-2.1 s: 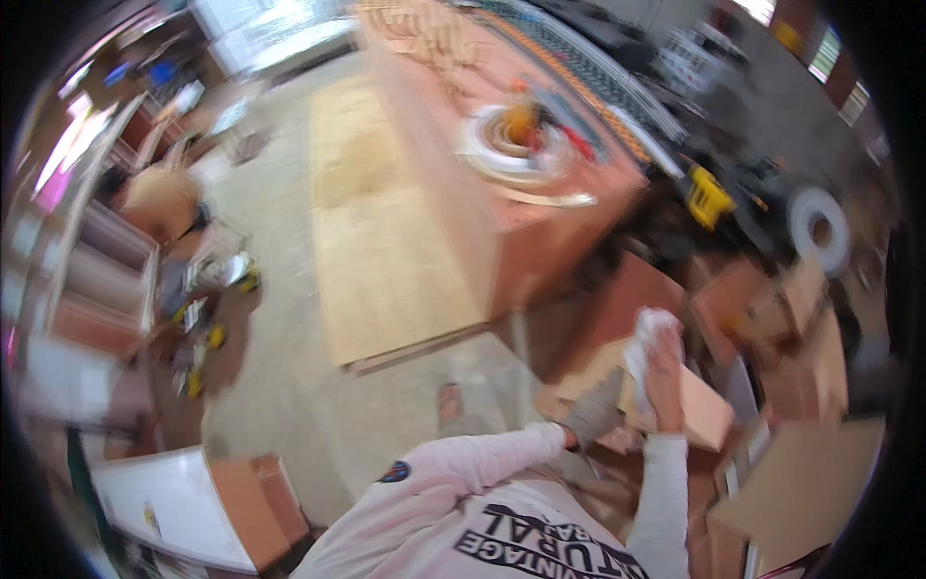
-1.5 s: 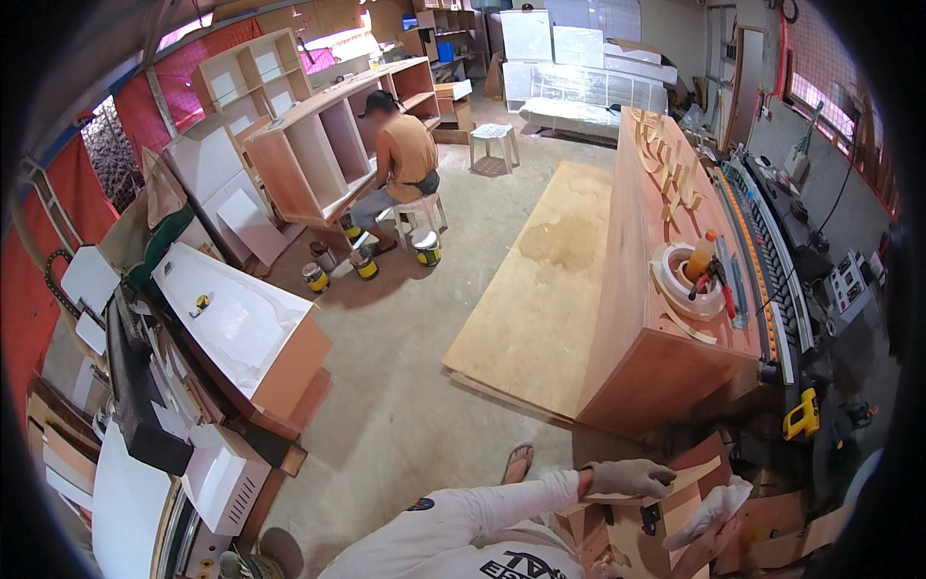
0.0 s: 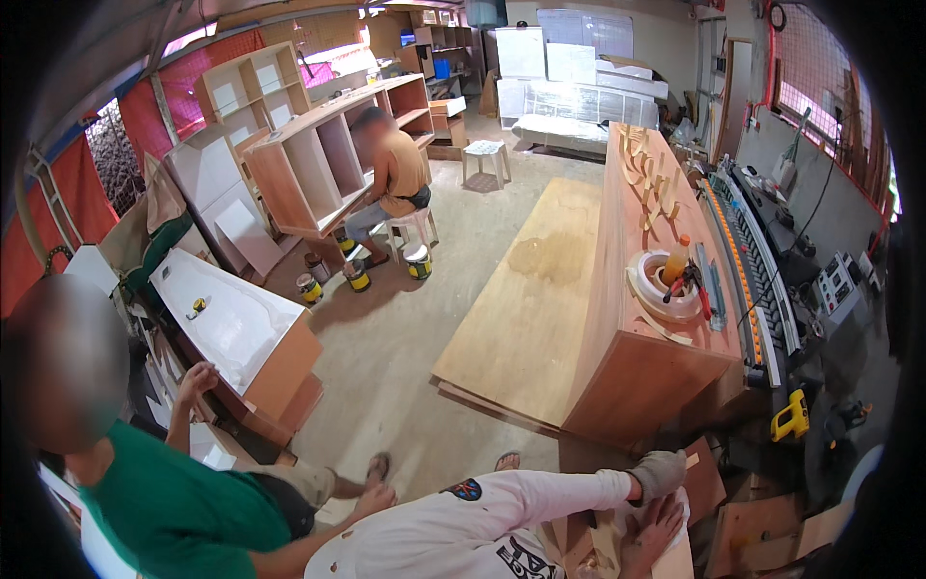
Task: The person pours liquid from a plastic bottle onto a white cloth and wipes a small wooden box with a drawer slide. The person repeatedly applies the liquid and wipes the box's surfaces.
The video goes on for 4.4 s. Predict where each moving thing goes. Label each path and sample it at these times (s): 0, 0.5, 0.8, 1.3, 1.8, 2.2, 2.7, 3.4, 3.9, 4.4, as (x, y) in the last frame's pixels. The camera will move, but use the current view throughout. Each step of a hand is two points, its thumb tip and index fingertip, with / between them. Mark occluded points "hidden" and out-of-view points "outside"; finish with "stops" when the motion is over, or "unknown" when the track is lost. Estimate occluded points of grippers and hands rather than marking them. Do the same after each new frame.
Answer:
white cloth: (674, 511) (667, 506) (667, 507) (690, 508) (635, 492) (719, 483) (642, 472) (641, 468) (678, 448) (691, 487)
left hand: (680, 474)/(675, 464) (638, 497)/(627, 487) (635, 500)/(623, 491) (636, 501)/(632, 489) (619, 513)/(639, 487) (631, 502)/(647, 469) (607, 517)/(622, 499) (613, 513)/(626, 498) (623, 506)/(639, 480) (620, 511)/(633, 482)
right hand: (633, 522)/(666, 495) (635, 519)/(661, 493) (638, 521)/(662, 494) (694, 504)/(700, 492) (636, 500)/(649, 481) (731, 492)/(725, 484) (638, 471)/(673, 470) (634, 473)/(673, 477) (682, 447)/(710, 450) (695, 497)/(709, 493)

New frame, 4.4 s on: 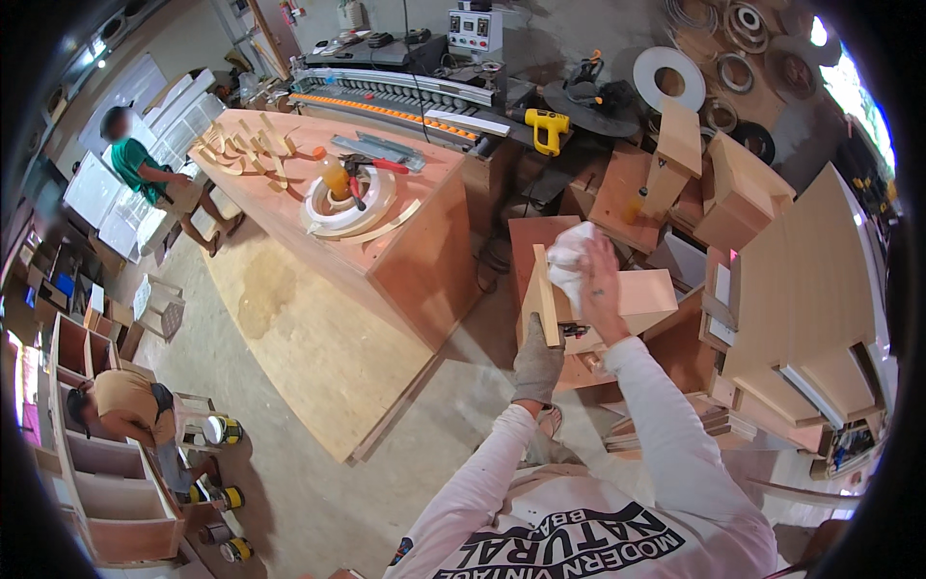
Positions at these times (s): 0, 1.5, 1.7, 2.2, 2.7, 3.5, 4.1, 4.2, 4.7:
white cloth: (570, 261) (626, 244) (548, 318) (546, 266) (553, 284) (608, 230) (526, 284) (527, 277) (559, 247)
left hand: (560, 337)/(534, 315) (565, 338)/(539, 318) (569, 343)/(548, 321) (572, 343)/(546, 320) (573, 340)/(552, 318) (532, 349)/(516, 331) (570, 329)/(558, 311) (571, 314)/(558, 300) (559, 308)/(541, 303)
right hand: (584, 260)/(586, 244) (632, 238)/(624, 231) (556, 302)/(557, 289) (547, 261)/(558, 258) (557, 274)/(564, 278) (633, 221)/(610, 213) (532, 286)/(537, 251) (533, 279)/(539, 249) (570, 227)/(569, 226)

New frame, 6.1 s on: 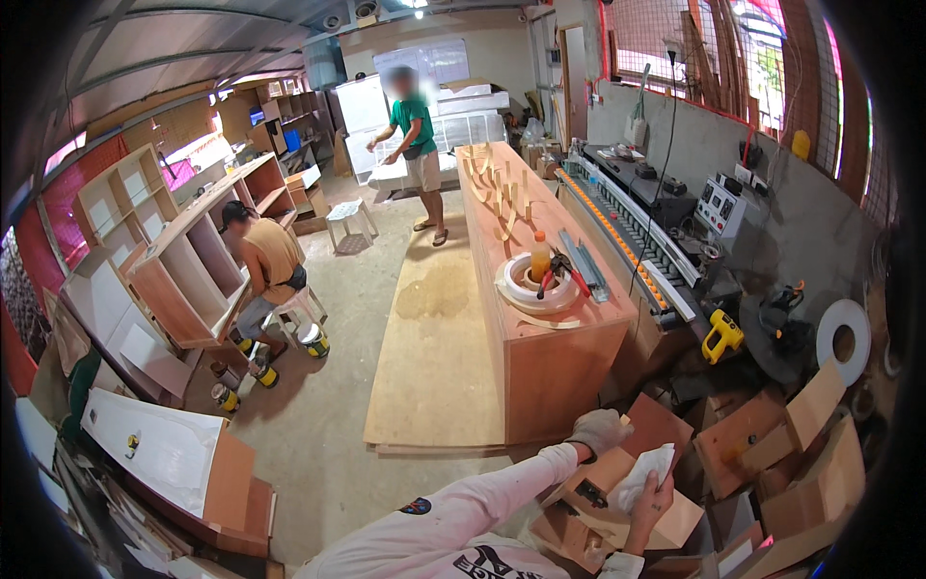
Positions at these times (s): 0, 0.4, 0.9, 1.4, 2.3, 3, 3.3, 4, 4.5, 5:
white cloth: (645, 475) (638, 476) (638, 473) (615, 436) (594, 435) (610, 486) (635, 476) (638, 488) (566, 478) (492, 499)
left hand: (631, 426)/(613, 429) (630, 427)/(617, 441) (630, 421)/(622, 441) (627, 427)/(632, 425) (613, 443)/(620, 437) (614, 426)/(617, 429) (605, 453)/(600, 432) (596, 460)/(597, 447) (548, 457)/(554, 459) (497, 496)/(502, 471)
right hand: (652, 472)/(660, 464) (652, 473)/(657, 466) (654, 465)/(660, 458) (614, 440)/(619, 423) (599, 445)/(602, 435) (618, 487)/(619, 479) (630, 493)/(637, 476) (643, 468)/(633, 457) (590, 490)/(588, 477) (566, 539)/(554, 536)

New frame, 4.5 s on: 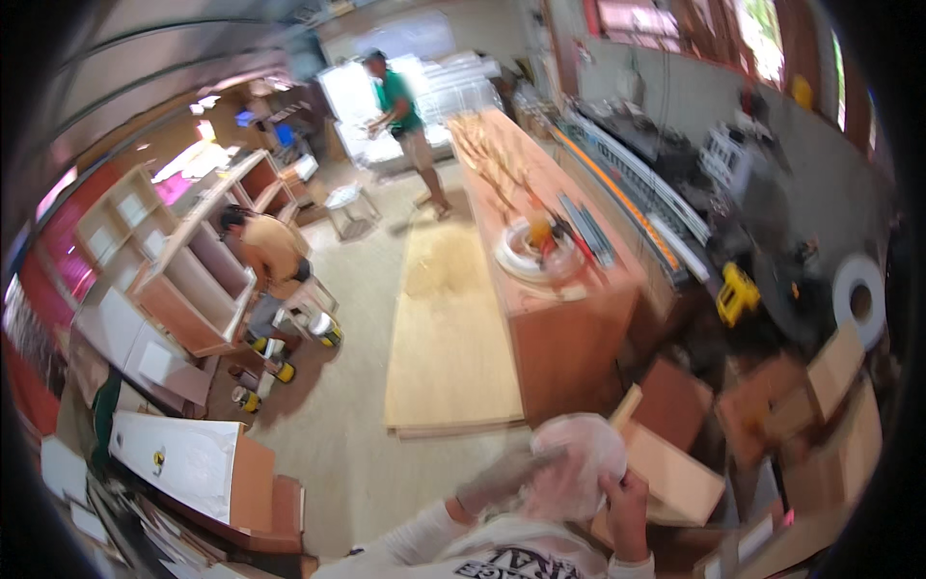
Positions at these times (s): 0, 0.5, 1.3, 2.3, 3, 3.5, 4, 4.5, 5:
white cloth: (574, 463) (504, 487) (456, 487) (464, 497) (457, 489) (471, 489) (482, 492) (463, 486) (483, 464)
clear plastic bottle with black cap: (614, 524) (614, 524) (606, 536) (763, 484) (726, 442) (775, 475) (706, 506) (614, 547) (599, 492)
left hand: (552, 445)/(561, 445) (508, 484)/(512, 458) (464, 483)/(463, 451) (457, 484)/(462, 464) (456, 481)/(460, 461) (477, 483)/(477, 455) (484, 492)/(488, 463) (468, 494)/(471, 462) (498, 483)/(514, 443)
right hand: (601, 475)/(598, 460) (580, 525)/(569, 521) (628, 536)/(618, 526) (763, 480)/(786, 472) (719, 437)/(748, 426) (763, 468)/(793, 461) (738, 508)/(724, 495) (638, 551)/(620, 536) (597, 504)/(632, 479)

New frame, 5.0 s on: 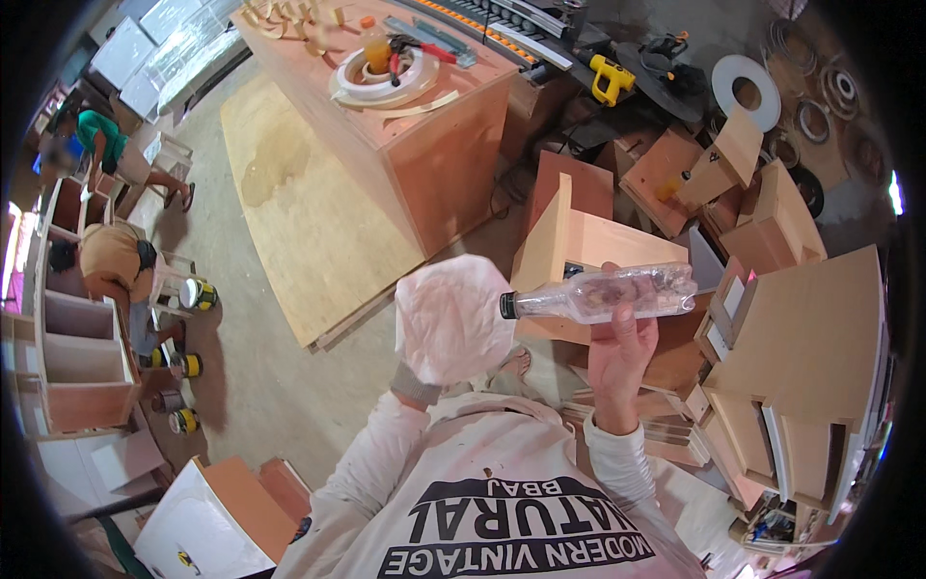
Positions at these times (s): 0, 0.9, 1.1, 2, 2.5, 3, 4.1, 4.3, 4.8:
white cloth: (454, 318) (490, 324) (475, 328) (427, 348) (429, 354) (450, 334) (443, 314) (453, 329) (462, 338)
clear plastic bottle with black cap: (605, 294) (598, 343) (556, 342) (540, 317) (578, 318) (610, 348) (578, 350) (575, 343) (581, 338)
left hand: (486, 331)/(473, 276) (490, 332)/(498, 297) (463, 318)/(489, 295) (467, 361)/(441, 329) (460, 340)/(449, 305) (469, 350)/(458, 322) (419, 299)/(452, 286) (423, 309)/(459, 293) (425, 318)/(458, 301)
right hand: (624, 306)/(633, 267) (624, 335)/(594, 324) (576, 329)/(539, 326) (576, 302)/(532, 293) (574, 342)/(604, 293) (604, 355)/(626, 340) (593, 347)/(581, 336) (587, 342)/(580, 332) (588, 338)/(575, 327)

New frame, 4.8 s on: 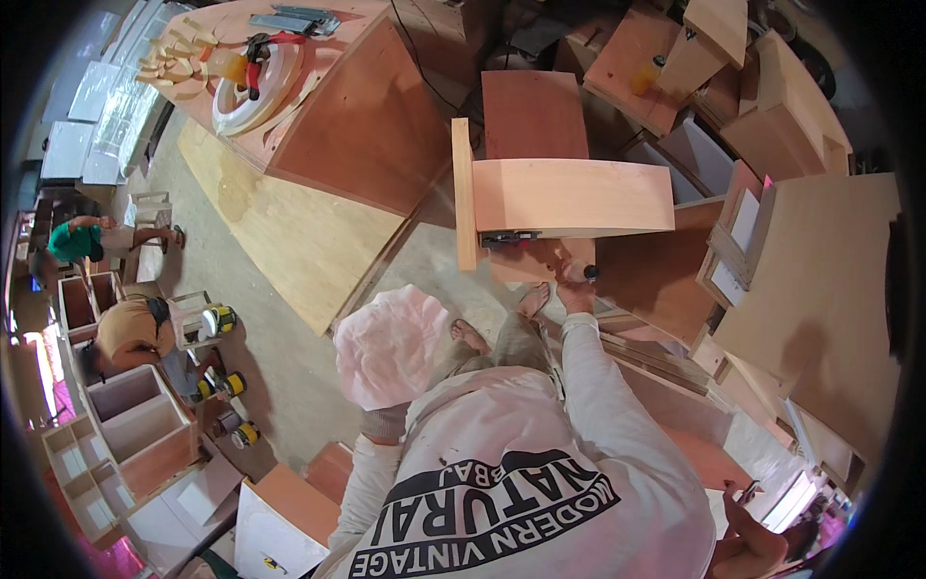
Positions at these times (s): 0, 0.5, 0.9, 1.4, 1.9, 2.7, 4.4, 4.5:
white cloth: (391, 346) (377, 363) (399, 344) (547, 243) (467, 226) (538, 329) (482, 202) (482, 201)
clear plastic bottle with black cap: (577, 271) (582, 258) (556, 278) (556, 278) hidden hidden hidden hidden
left hand: (345, 339)/(379, 306) (341, 361)/(368, 328) (424, 367)/(399, 328) (427, 309)/(423, 272) (502, 249)/(486, 211) (514, 250)/(480, 205) (415, 391)/(414, 390) (417, 382)/(416, 381)
right hand: (585, 268)/(568, 258) (593, 259)/(577, 248) (495, 313)/(456, 318) (582, 287)/(574, 242) (476, 282)/(457, 241) (580, 303)/(571, 288) (486, 256)/(485, 204) (488, 251)/(487, 203)

